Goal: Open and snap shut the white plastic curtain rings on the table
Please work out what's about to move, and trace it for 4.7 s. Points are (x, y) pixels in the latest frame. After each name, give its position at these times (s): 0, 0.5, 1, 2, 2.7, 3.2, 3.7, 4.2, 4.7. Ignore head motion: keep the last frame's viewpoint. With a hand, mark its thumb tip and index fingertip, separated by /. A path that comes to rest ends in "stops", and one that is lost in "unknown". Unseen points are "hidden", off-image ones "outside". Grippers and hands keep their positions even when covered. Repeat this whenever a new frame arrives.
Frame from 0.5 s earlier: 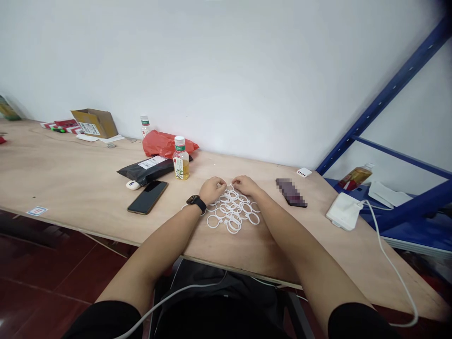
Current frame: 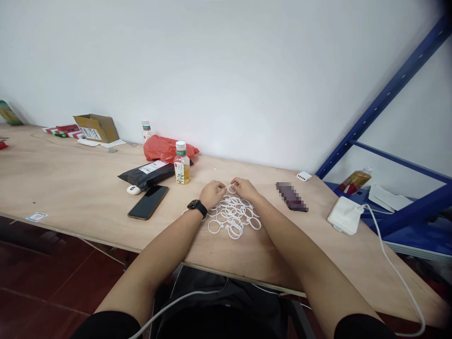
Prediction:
pile of white plastic curtain rings: (233, 215) (233, 215) (233, 215) (231, 213) (232, 206) (236, 205) (239, 204) (237, 209) (238, 213)
white plastic curtain ring: (231, 189) (232, 192) (238, 197) hidden hidden hidden hidden hidden hidden
left hand: (225, 188)/(225, 188) (231, 191)/(233, 192) (239, 196)/(240, 199) (223, 229)/(224, 196) unknown
right hand: (232, 186)/(230, 185) (234, 191)/(231, 189) (243, 195)/(239, 196) (238, 233)/(233, 198) (237, 221)/(237, 191) (238, 210)/(242, 188) (240, 205)/(242, 186) (230, 197)/(227, 193) (236, 200)/(233, 193)

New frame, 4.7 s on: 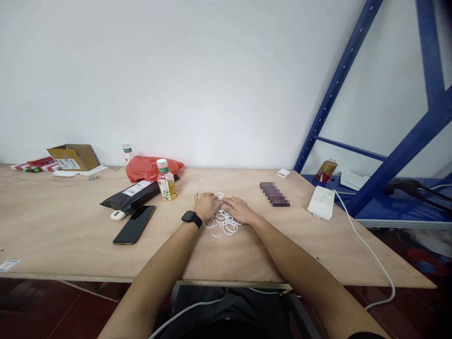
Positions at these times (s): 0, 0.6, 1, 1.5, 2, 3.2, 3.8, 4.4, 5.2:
white plastic curtain ring: hidden (221, 199) (223, 198) (223, 199) (223, 199) (239, 192) stops
right hand: (223, 207)/(220, 201) (222, 206)/(218, 197) (226, 199)/(224, 193) (227, 199)/(223, 197) (226, 200)/(223, 200) (233, 203)/(228, 203) (234, 199)/(230, 195) (226, 200)/(223, 196) (225, 200)/(223, 197)

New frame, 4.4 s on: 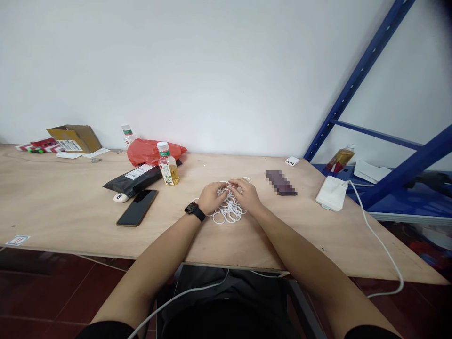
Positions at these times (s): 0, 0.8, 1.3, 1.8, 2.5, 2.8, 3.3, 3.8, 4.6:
white plastic curtain ring: (230, 186) (229, 187) (230, 189) (233, 184) (251, 181) stops
white plastic curtain ring: hidden hidden hidden hidden hidden (233, 193) (230, 191) (229, 191) (260, 188)
left hand: (229, 191)/(230, 186) (228, 188)/(229, 186) (229, 188)/(228, 187) (227, 187)/(228, 183) (224, 188)/(227, 182) (227, 188)/(228, 185) (229, 189)/(230, 187) (229, 188)/(230, 189) (230, 199)/(229, 196)
right hand: (231, 187)/(227, 183) (230, 187)/(227, 183) (229, 187)/(229, 186) (236, 182)/(234, 182) (241, 193)/(240, 193) (236, 189)/(238, 189) (229, 188)/(229, 186) (230, 189)/(231, 188) (235, 192)/(232, 192)

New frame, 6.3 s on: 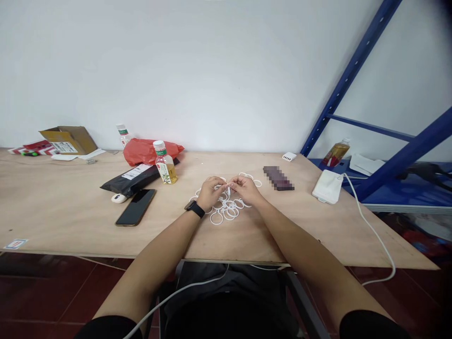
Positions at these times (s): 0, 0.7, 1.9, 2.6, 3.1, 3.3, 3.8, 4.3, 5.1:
white plastic curtain ring: (229, 190) (240, 182) hidden hidden hidden hidden hidden hidden hidden
white plastic curtain ring: hidden (239, 202) (229, 190) hidden hidden hidden hidden hidden hidden
right hand: (228, 182)/(230, 185) (241, 199)/(242, 199) (228, 187)/(228, 187) (233, 190)/(227, 188) (231, 193)/(228, 193) (229, 189)/(227, 188) (229, 187)/(226, 185) (229, 187)/(227, 187) (239, 200)/(229, 198)

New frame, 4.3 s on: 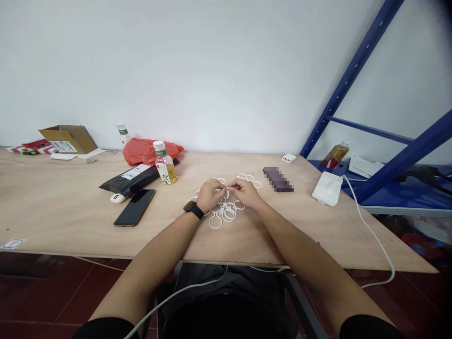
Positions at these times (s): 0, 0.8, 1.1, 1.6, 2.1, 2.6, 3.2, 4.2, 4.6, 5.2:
white plastic curtain ring: hidden hidden (231, 207) (233, 203) (232, 199) (232, 191) (231, 190) (238, 183) hidden hidden
left hand: (227, 188)/(226, 191) (222, 185)/(223, 185) (223, 185)/(223, 186) (225, 187)/(225, 187) (226, 189)/(227, 189) (228, 188)/(227, 188) (228, 188)/(225, 189) (225, 187)/(225, 188) (219, 194)/(222, 193) (224, 189)/(225, 191)
right hand: (228, 188)/(227, 188) (239, 201)/(228, 199) (240, 206)/(233, 206) (234, 198)/(231, 199) (234, 196)/(230, 197) (231, 187)/(227, 187) (229, 187)/(227, 187) (239, 183)/(237, 185) (227, 196)/(226, 198) (229, 187)/(227, 187)

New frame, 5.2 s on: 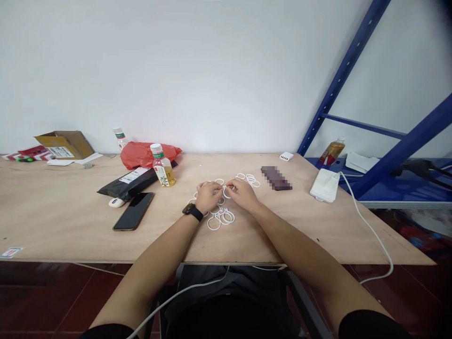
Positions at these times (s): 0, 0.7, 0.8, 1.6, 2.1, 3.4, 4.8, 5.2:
white plastic curtain ring: (227, 192) (225, 190) (224, 190) (225, 190) (227, 182) hidden hidden hidden
left hand: (223, 189)/(224, 191) (222, 186)/(224, 186) (223, 187)/(225, 187) (225, 187)/(225, 187) (222, 183)/(223, 183) (221, 185)/(221, 184) (217, 192)/(218, 189) (216, 189)/(215, 190)
right hand: (228, 187)/(225, 187) (227, 184)/(225, 182) (227, 184)/(225, 182) (227, 185)/(226, 186) (230, 181)/(227, 182) (226, 187)/(220, 180) (222, 197)/(218, 193) (226, 195)/(222, 197)

